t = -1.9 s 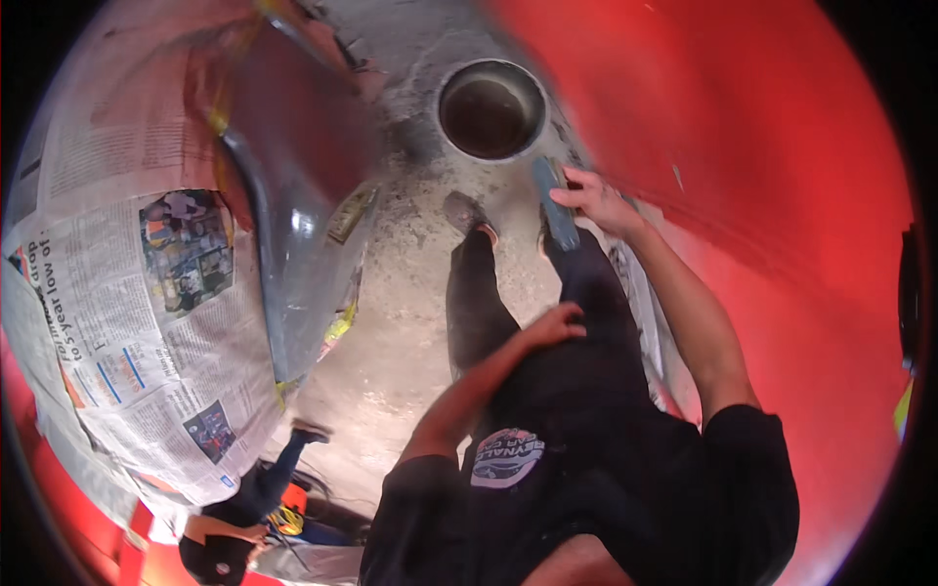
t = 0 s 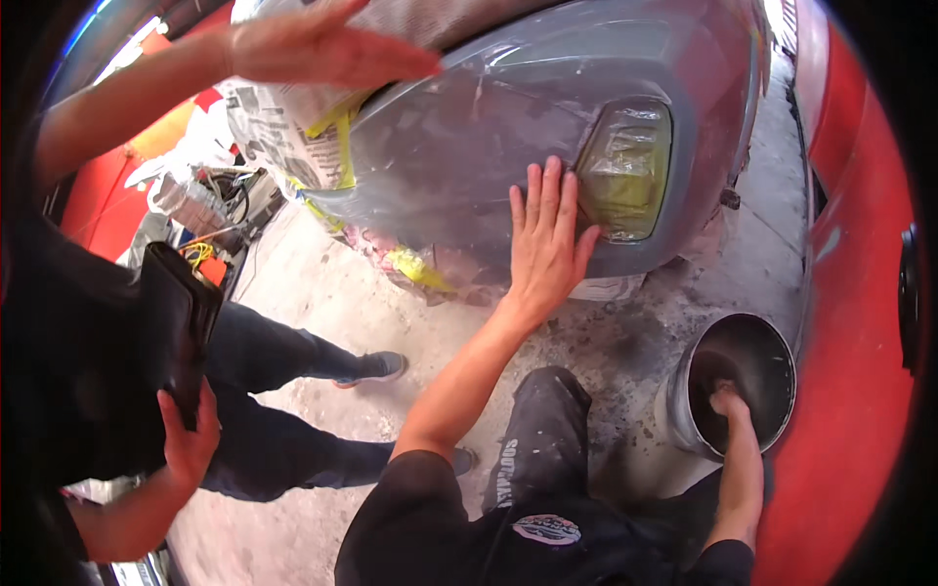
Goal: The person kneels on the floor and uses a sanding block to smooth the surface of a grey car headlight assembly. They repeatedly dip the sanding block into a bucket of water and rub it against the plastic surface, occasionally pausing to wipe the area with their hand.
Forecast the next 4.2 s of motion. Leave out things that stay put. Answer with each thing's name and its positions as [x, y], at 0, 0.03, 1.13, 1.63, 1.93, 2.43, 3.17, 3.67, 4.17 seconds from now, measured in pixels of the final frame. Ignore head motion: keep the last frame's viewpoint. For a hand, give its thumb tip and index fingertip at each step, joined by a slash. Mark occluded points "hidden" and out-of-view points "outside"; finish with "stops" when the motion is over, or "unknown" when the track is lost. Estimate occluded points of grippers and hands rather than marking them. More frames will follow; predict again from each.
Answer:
sanding block wrapped in sandpaper: hidden hidden [706, 226] [682, 117] [684, 128] [681, 185] [687, 148] [720, 92] [695, 116]
left hand: [588, 233]/[570, 177] [586, 235]/[568, 179] [551, 54]/[548, 22] [561, 58]/[559, 17] [562, 56]/[560, 16] [562, 57]/[562, 17] [560, 57]/[556, 16] stops
right hand: [711, 395]/[710, 390] [713, 396]/[712, 391] [694, 250]/[724, 214] [666, 164]/[704, 125] [670, 170]/[707, 134] [665, 195]/[705, 160] [675, 174]/[709, 138] [703, 103]/[734, 78] [681, 122]/[718, 98]

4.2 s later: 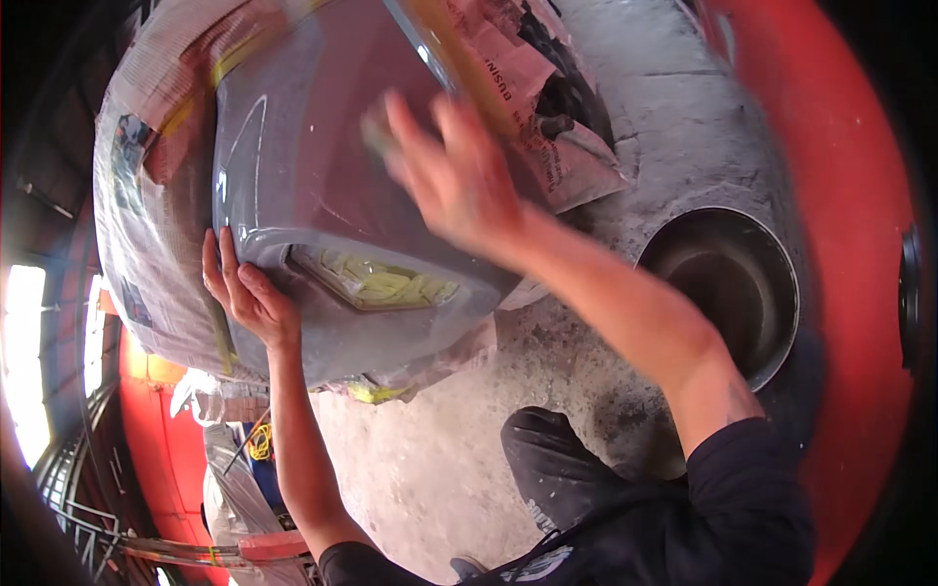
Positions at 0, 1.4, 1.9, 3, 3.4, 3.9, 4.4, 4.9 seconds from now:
sanding block wrapped in sandpaper: [393, 135] [407, 78] [412, 81] [430, 218] [447, 238] [353, 206] [405, 225] [361, 159]
right hand: [392, 153]/[393, 90] [406, 117]/[416, 64] [414, 121]/[430, 70] [432, 254]/[429, 201] [447, 267]/[438, 225] [378, 246]/[350, 191] [404, 249]/[392, 202] [354, 211]/[353, 147]

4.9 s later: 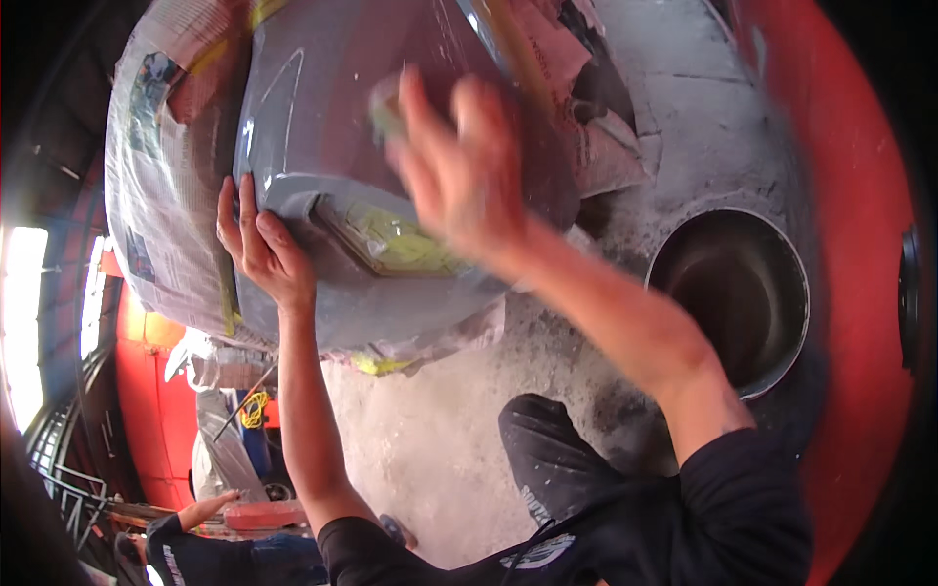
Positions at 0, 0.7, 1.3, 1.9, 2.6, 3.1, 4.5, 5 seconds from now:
sanding block wrapped in sandpaper: [402, 114] [428, 184] [441, 50] [434, 2] [445, 9] [434, 1] [442, 168] [473, 171]
right hand: [387, 168]/[395, 101] [417, 214]/[421, 143] [428, 84]/[448, 27] [429, 22]/outside [436, 34]/outside [420, 21]/outside [437, 200]/[431, 149] [467, 209]/[480, 146]

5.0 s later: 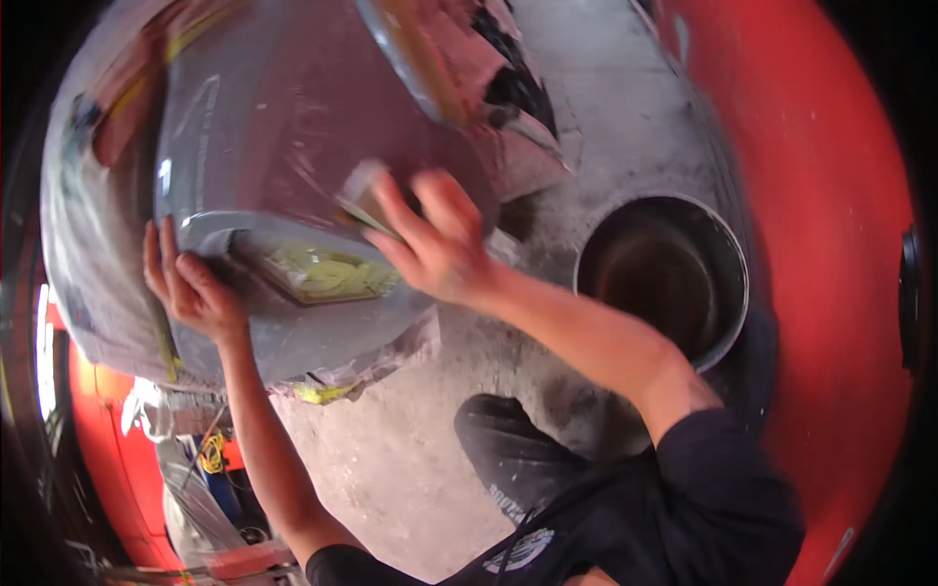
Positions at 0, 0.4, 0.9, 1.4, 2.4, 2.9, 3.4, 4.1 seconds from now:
sanding block wrapped in sandpaper: [377, 201] [346, 165] [353, 185] [292, 185] [296, 150] [344, 206] [343, 128] [378, 122]
right hand: [376, 238]/[380, 176] [351, 194]/[352, 129] [351, 220]/[351, 161] [307, 212]/[291, 150] [305, 195]/[300, 122] [336, 250]/[336, 183] [341, 163]/[345, 98] [369, 137]/[382, 86]

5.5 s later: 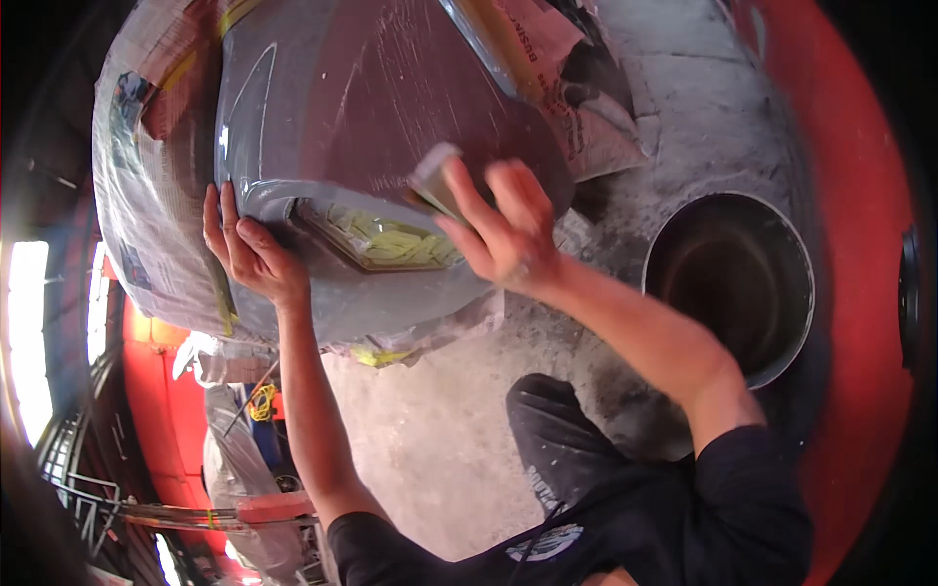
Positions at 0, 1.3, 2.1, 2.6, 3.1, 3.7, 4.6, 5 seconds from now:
sanding block wrapped in sandpaper: [448, 182] [437, 171] [466, 165] [399, 145] [342, 140] [261, 150] [268, 163] [245, 163]
right hand: [446, 218]/[447, 162] [439, 203]/[437, 146] [456, 177]/[460, 115] [421, 188]/[418, 126] [366, 173]/[323, 129] [320, 156]/[247, 143] [310, 171]/[243, 166] [304, 169]/[236, 161]

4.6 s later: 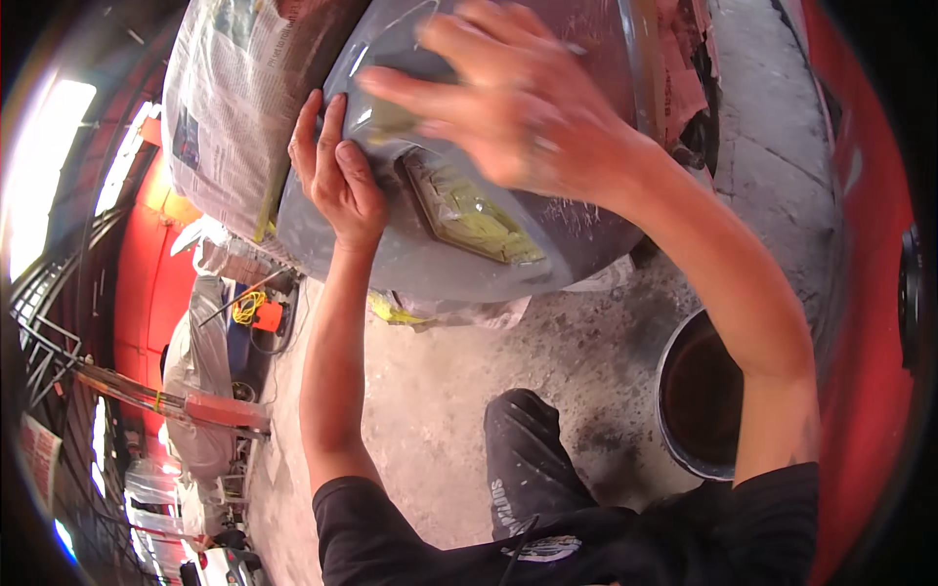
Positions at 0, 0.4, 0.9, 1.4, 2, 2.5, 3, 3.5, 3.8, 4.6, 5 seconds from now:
sanding block wrapped in sandpaper: [402, 100] [374, 87] [475, 120] [652, 110] [695, 325] [697, 359] [689, 364] [702, 341] [526, 150] [502, 110] [410, 93]
left hand: [344, 142]/[336, 97] [346, 141]/[342, 98] [344, 144]/[338, 101] [416, 138]/[388, 76] [455, 179]/[427, 107] [407, 172]/[377, 105] [435, 194]/[429, 124] [364, 166]/[317, 118] [375, 171]/[330, 118] [394, 167]/[341, 111] [400, 163]/[346, 108]
right hand: [440, 127]/[375, 91] [434, 122]/[365, 81] [482, 140]/[426, 97] [644, 135]/[648, 70] [698, 343]/[688, 304] [698, 371]/[696, 352] [689, 380]/[692, 374] [707, 355]/[696, 325] [571, 193]/[523, 142] [503, 139]/[452, 99] [449, 120]/[385, 89]

